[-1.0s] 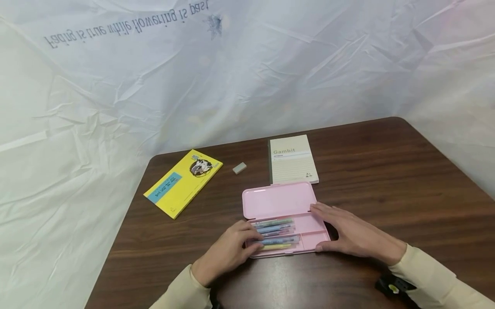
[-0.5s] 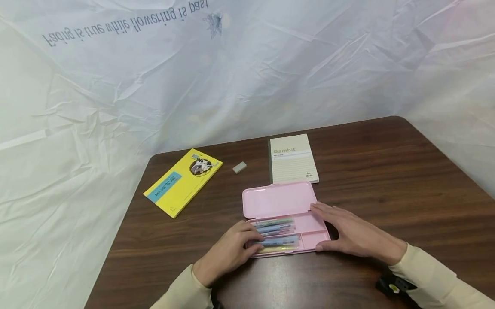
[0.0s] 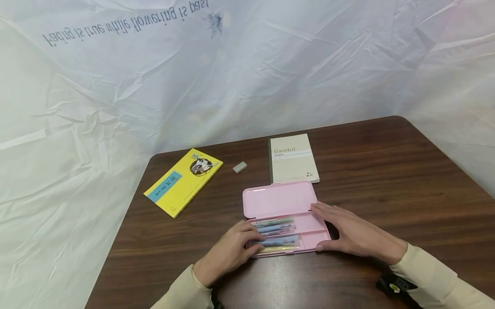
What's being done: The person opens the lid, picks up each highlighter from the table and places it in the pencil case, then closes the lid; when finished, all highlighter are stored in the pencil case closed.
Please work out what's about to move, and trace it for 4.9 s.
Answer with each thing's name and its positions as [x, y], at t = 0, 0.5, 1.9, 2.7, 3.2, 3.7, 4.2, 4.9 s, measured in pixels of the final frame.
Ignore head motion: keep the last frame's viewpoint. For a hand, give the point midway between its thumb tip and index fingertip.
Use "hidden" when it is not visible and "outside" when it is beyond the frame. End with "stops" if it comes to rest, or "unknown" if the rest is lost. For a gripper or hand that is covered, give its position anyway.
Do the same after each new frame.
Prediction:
pink pencil case: [285, 225] [285, 225] [285, 225] [285, 224] [286, 228] [288, 239] [288, 232] [287, 227]
left hand: [265, 247] [266, 248] [253, 193] [257, 193] [257, 199] [267, 228] [271, 238] [270, 232]
right hand: [316, 229] [316, 229] [306, 182] [299, 185] [302, 191] [309, 219] [306, 228] [305, 224]

